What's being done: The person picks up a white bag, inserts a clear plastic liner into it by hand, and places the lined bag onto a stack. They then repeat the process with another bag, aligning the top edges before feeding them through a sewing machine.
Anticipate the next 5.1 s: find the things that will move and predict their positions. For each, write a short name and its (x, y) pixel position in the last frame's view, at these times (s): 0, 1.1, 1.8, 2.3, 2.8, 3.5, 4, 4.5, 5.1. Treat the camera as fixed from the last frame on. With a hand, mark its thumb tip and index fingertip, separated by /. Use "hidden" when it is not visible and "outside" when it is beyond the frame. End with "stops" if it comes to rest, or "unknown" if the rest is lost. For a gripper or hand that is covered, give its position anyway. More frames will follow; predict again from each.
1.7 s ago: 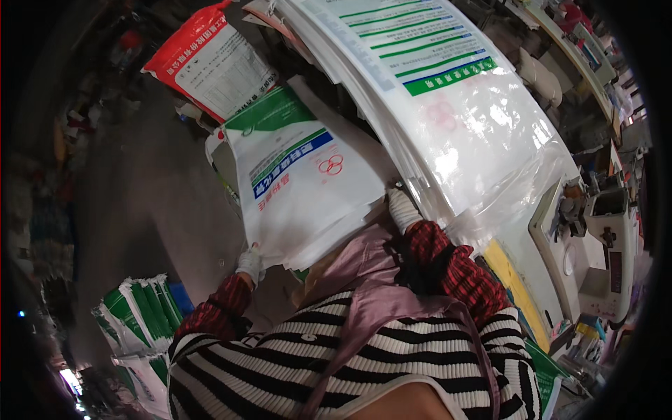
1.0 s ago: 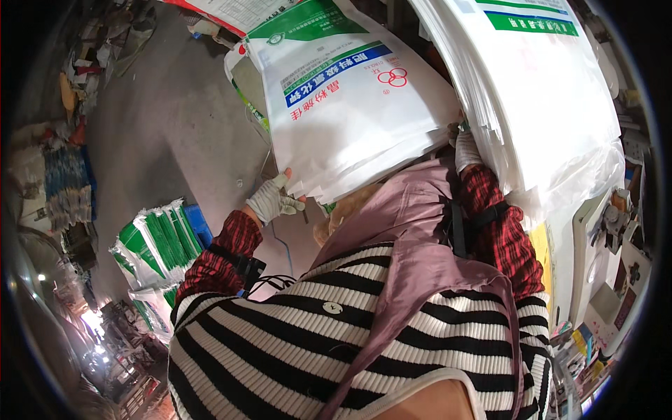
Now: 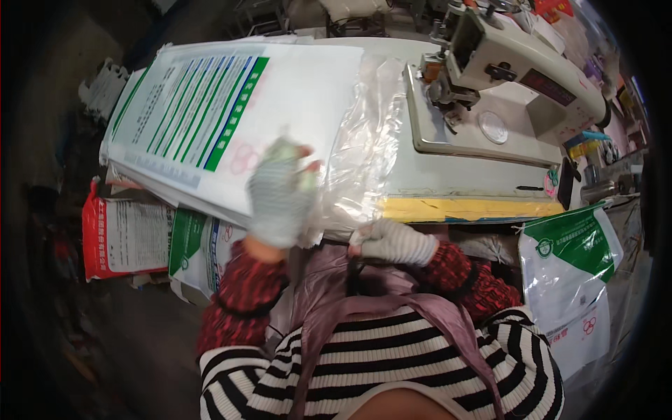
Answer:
white printed bag with liner: (244, 124) (265, 104) (268, 159) (250, 173) (221, 208) (189, 232) (199, 219) (361, 126) (338, 123)
left hand: (303, 166)/(298, 154) (268, 106)/(268, 123) (218, 235)/(216, 238) (216, 278)/(213, 271) (279, 298)/(268, 274) (172, 328)/(157, 308) (124, 330)/(136, 316) (366, 21)/(340, 21) (391, 75)/(384, 69)
right hand: (357, 249)/(356, 250) (383, 159)/(384, 154) (418, 110)/(426, 105) (369, 114)/(368, 114) (325, 152)/(320, 153) (362, 193)/(360, 193) (363, 200)/(364, 206) (413, 239)/(405, 226) (457, 242)/(457, 210)

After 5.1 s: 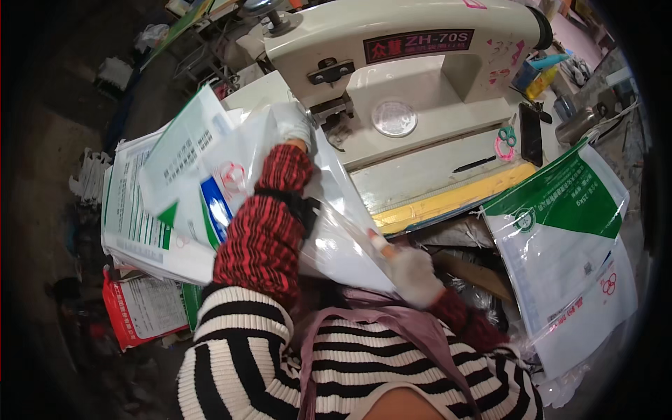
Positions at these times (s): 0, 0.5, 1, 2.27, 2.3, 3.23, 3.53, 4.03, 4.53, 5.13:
white printed bag with liner: (236, 189) (248, 172) (245, 167) (253, 135) (249, 147) (253, 167) (251, 162) (256, 169) (275, 134) (264, 182)
left hand: (299, 108)/(293, 104) (270, 225)/(268, 216) (279, 234)/(278, 226) (331, 248)/(330, 235) (330, 243)/(329, 230) (345, 229)/(339, 230) (337, 206)/(341, 195) (349, 266)/(345, 258) (315, 193)/(316, 184) (336, 218)/(335, 227)
right hand: (389, 259)/(375, 229) (328, 174)/(329, 156) (341, 184)/(340, 153) (339, 165)/(345, 150) (338, 162)/(345, 147) (340, 190)/(345, 161) (342, 198)/(345, 166) (342, 201)/(347, 170) (351, 223)/(343, 203) (337, 198)/(343, 169)

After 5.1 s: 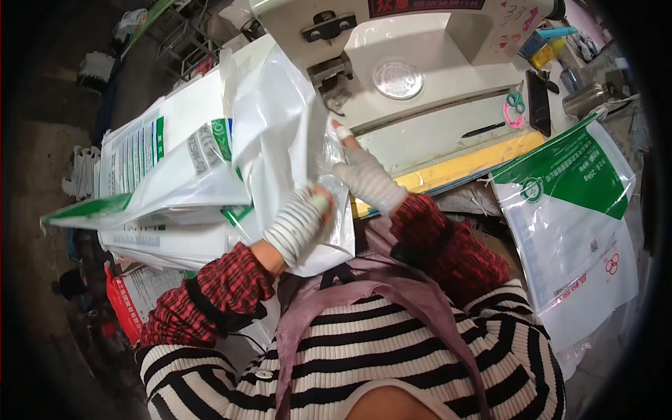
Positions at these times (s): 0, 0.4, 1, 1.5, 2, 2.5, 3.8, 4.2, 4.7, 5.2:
white printed bag with liner: (247, 163) (236, 158) (233, 154) (234, 158) (242, 156) (228, 131) (155, 98) (178, 175) (195, 229) (208, 215)
left hand: (331, 195)/(330, 205) (301, 194)/(292, 173) (328, 196)/(293, 180) (324, 161)/(315, 152) (357, 201)/(346, 186) (345, 201)/(341, 197) (54, 210)/(63, 195) (139, 237)/(148, 232) (175, 277)/(185, 267) (238, 312)/(241, 303)
right hand: (330, 171)/(333, 138) (344, 223)/(328, 205) (312, 172)/(311, 167) (332, 214)/(332, 183) (345, 173)/(338, 175) (333, 157)/(340, 154) (336, 98)/(331, 77) (283, 254)/(293, 249) (276, 340)/(265, 331) (246, 315)/(229, 294)

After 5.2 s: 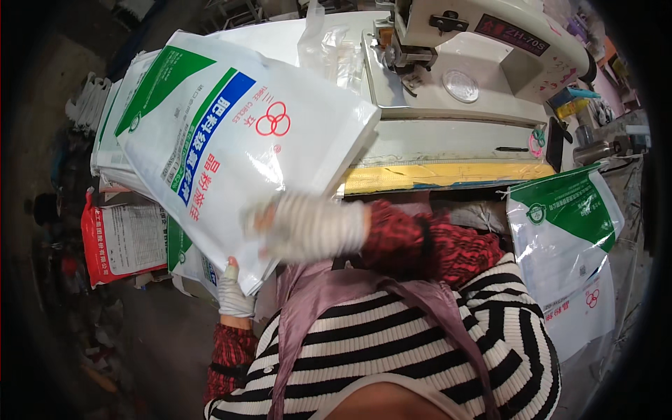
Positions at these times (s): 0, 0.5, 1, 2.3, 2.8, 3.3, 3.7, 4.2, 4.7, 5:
white printed bag with liner: (242, 147) (228, 159) (185, 225) stops
white printed bag with liner: (278, 44) (278, 44) (278, 44) (278, 44) (219, 99) (220, 98) (217, 96) (210, 113) (211, 145) (207, 153)
left hand: (237, 262)/(241, 255) (220, 269)/(226, 261) (221, 325)/(227, 329) (195, 226)/(188, 223) (311, 114)/(303, 108) (290, 104)/(290, 110) (240, 93)/(245, 98) (232, 122)/(230, 129) (166, 214)/(170, 218) (162, 222)/(167, 223)
right hand: (270, 253)/(254, 227) (353, 142)/(364, 135) (318, 221)/(324, 216) (313, 221)/(307, 218) (341, 151)/(342, 154) (307, 117)/(318, 113) (336, 121)/(346, 121) (264, 257)/(258, 240) (357, 91)/(370, 76) (290, 171)/(285, 165)

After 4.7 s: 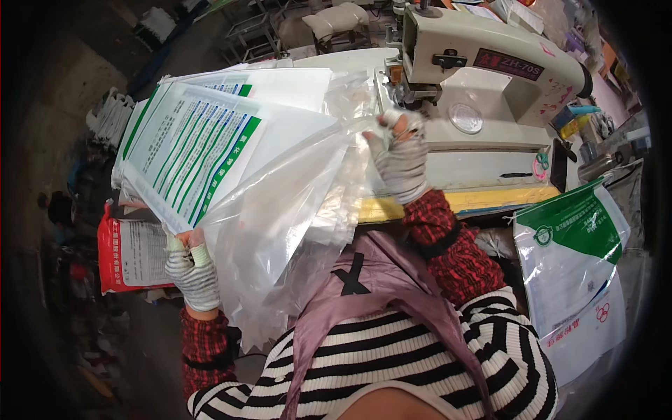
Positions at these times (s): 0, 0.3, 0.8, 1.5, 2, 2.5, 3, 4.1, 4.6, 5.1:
white printed bag with liner: (239, 173) (234, 181) (220, 202) (206, 212) (209, 205) (250, 185) (325, 155) (318, 133) (323, 104) (346, 61)
left hand: (194, 232)/(197, 236) (189, 239)/(194, 241) (199, 317)/(196, 306) (178, 272)/(168, 262) (155, 289)/(160, 280) (120, 141)/(130, 132) (385, 106)/(379, 108) (371, 227)/(371, 221) (382, 225)/(372, 220) (364, 142)/(368, 132)
right hand: (372, 130)/(384, 116) (311, 202)/(306, 197) (300, 124)/(297, 121) (335, 200)/(339, 201) (338, 203)/(341, 207) (359, 217)/(353, 213) (451, 275)/(452, 240) (400, 160)/(404, 127) (397, 162)/(402, 138) (400, 144)/(404, 133)

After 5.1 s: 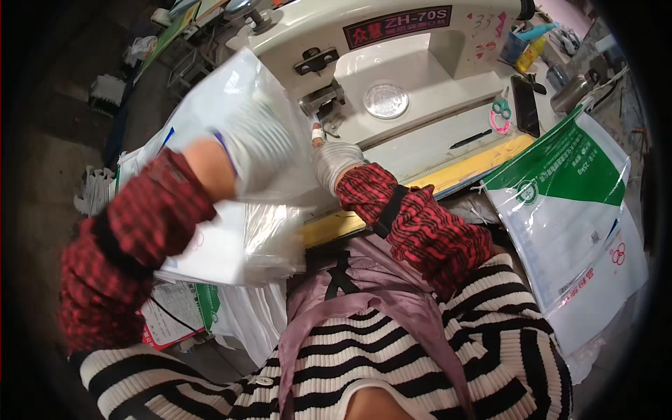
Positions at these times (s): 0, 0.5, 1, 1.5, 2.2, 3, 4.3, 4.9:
white printed bag with liner: (231, 105) (237, 89) (232, 170) (228, 155) (224, 174) (233, 173) (194, 196) (172, 206)
left hand: (271, 182)/(275, 167) (314, 204)/(326, 192) (362, 270)/(362, 264) (317, 267)/(314, 256) (299, 219)/(297, 209) (331, 198)/(330, 189) (318, 190)/(313, 171) (164, 254)/(167, 254)
right hand: (321, 157)/(324, 141) (319, 158)/(328, 155) (325, 179)/(334, 141) (324, 168)/(316, 133) (320, 231)/(315, 227) (344, 186)/(338, 182) (244, 189)/(232, 149) (268, 248)/(260, 247)

